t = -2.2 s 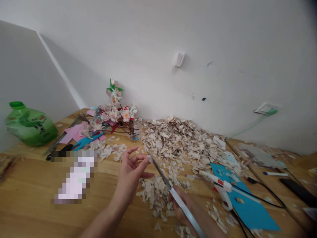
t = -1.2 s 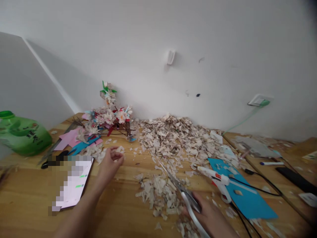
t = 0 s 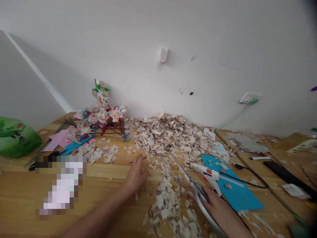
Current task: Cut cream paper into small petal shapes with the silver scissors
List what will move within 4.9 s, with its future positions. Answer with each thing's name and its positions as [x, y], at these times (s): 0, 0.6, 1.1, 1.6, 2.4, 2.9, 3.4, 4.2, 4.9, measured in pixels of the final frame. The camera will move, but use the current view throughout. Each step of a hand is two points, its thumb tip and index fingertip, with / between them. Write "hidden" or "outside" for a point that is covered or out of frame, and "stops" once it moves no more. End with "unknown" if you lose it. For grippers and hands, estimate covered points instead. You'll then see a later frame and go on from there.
silver scissors: [193, 185] [192, 178] [179, 174] [175, 171] [184, 181] [186, 179] [187, 175] [183, 176] [186, 176]
left hand: [145, 169]/[147, 157] [157, 187]/[165, 173] [160, 178]/[152, 170] [155, 184]/[147, 175] [155, 165]/[159, 158] [158, 163]/[161, 155] [155, 165]/[159, 164] [146, 159]/[150, 152] [155, 174]/[159, 163]
right hand: [198, 195]/[195, 194] [195, 189]/[193, 190] [169, 189]/[174, 186] [161, 188]/[168, 182] [194, 189]/[195, 190] [194, 188]/[196, 191] [193, 184]/[195, 187] [195, 192]/[189, 181] [193, 186]/[192, 182]

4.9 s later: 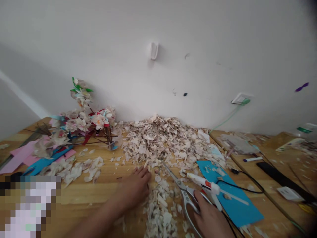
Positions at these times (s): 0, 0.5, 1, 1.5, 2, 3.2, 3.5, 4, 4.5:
silver scissors: [183, 189] [181, 191] [180, 198] [185, 204] [183, 199] [171, 189] [167, 185] [160, 186] [165, 184]
cream paper scrap: hidden hidden hidden hidden hidden [140, 183] [145, 194] [143, 204] [149, 199]
small heap of cream paper scraps: [160, 212] [160, 215] [160, 218] [158, 221] [159, 222] outside stops
left hand: [147, 192]/[153, 176] [152, 202]/[157, 184] [149, 223]/[156, 201] [142, 201]/[145, 185] [154, 180]/[160, 177] [141, 183]/[134, 178] [143, 197]/[135, 192] [141, 206]/[131, 197] [149, 207]/[137, 190]
right hand: [192, 203]/[190, 197] [191, 206]/[189, 204] [193, 212]/[190, 208] [199, 219]/[196, 217] [192, 214]/[190, 210] unknown

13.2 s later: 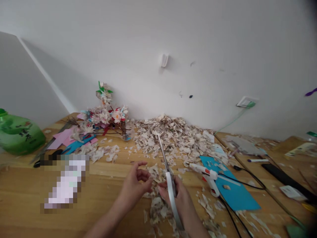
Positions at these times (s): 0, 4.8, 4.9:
silver scissors: [168, 174] hidden [174, 192]
cream paper scrap: [154, 184] [141, 166] [136, 167]
left hand: [155, 177]/[147, 165] [141, 163]/[132, 159] [137, 163]/[128, 159]

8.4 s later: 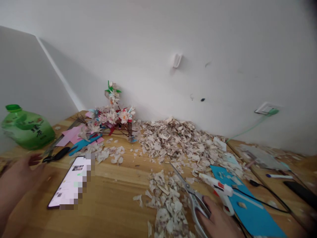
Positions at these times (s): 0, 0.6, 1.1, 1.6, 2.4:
silver scissors: [191, 193] [203, 198] [201, 199] [200, 200] [195, 198]
small heap of cream paper scraps: [166, 204] [174, 208] [174, 206] stops
left hand: [65, 153]/[65, 153] [168, 208]/[179, 192] [167, 176]/[169, 169] [157, 162]/[160, 151] [155, 162]/[158, 153]
right hand: [201, 208]/[202, 199] [213, 216]/[211, 208] [211, 216]/[210, 209] [211, 217]/[210, 211] [207, 215]/[205, 209]

